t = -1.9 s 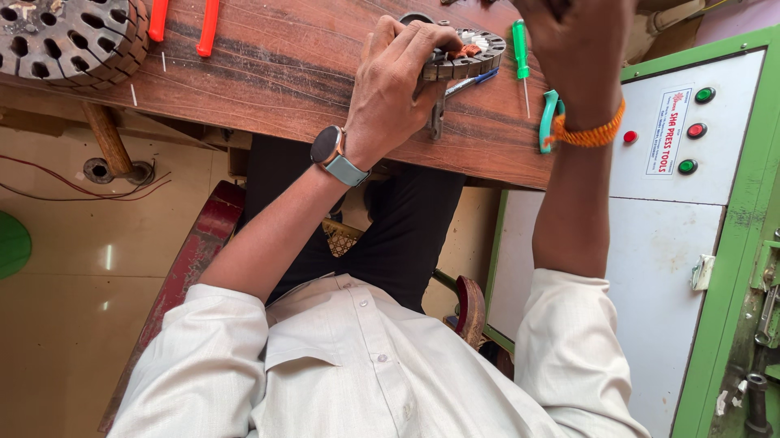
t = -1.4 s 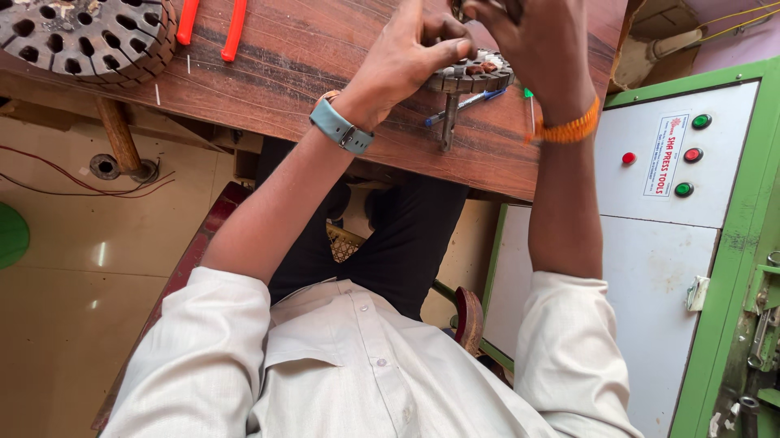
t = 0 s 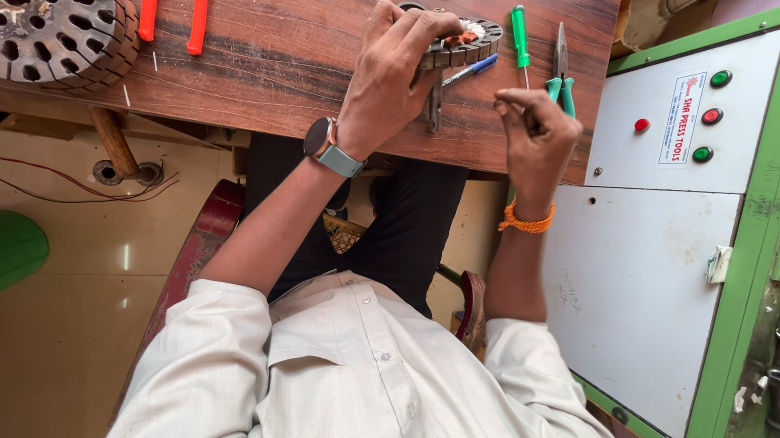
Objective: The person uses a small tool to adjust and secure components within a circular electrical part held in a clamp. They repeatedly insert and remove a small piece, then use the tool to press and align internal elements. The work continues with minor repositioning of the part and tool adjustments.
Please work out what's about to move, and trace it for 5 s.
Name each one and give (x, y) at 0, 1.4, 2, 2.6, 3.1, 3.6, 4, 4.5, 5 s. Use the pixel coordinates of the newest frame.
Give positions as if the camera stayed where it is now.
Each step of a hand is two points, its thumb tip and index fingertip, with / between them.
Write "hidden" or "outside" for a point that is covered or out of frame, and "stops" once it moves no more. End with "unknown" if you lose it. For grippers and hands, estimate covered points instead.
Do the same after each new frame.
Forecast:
thin copper winding wire: (490, 92) (496, 29) (476, 46) (459, 60) (471, 102) (484, 36) (494, 46) hidden hidden
left hand: (446, 65)/(456, 24) (446, 66)/(452, 28) (461, 17)/outside (450, 32)/(450, 16) (456, 68)/(460, 21) (441, 66)/(453, 27) (439, 66)/(449, 27) (437, 66)/(450, 27) (456, 16)/outside
right hand: (498, 98)/(501, 93) (514, 22)/(521, 33) outside (465, 67)/(474, 71) (480, 108)/(483, 107) (497, 30)/(500, 31) (501, 43)/(512, 43) outside outside

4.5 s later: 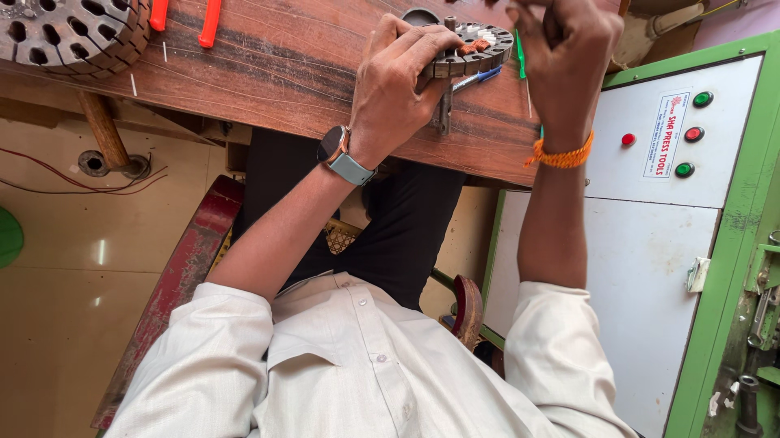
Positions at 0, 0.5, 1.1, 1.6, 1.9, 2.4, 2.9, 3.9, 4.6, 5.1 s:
small slotted stator with copper coils and shaft: (467, 50) (460, 51) (464, 50) (459, 50) (458, 49) (459, 51) (437, 55) (443, 54) (444, 53) (449, 55)
thin copper winding wire: hidden hidden (465, 66) (455, 74) (454, 75) (444, 103) (451, 107) (455, 26) (436, 64) (439, 118)
left hand: (442, 75)/(458, 37) (465, 28)/outside (455, 44)/(454, 32) (449, 48)/(449, 35) (452, 46)/(454, 18) (457, 73)/(470, 34) (426, 70)/(441, 35) (454, 23)/(451, 24) (434, 35)/(434, 35) (445, 73)/(458, 31)
right hand: (515, 3)/(532, 15) outside (471, 77)/(484, 81) (457, 89)/(468, 95) (455, 96)/(461, 102) (449, 115)/(451, 113) (460, 113)/(463, 113) (461, 5)/(482, 11) (429, 80)/(439, 84) (445, 136)/(449, 136)

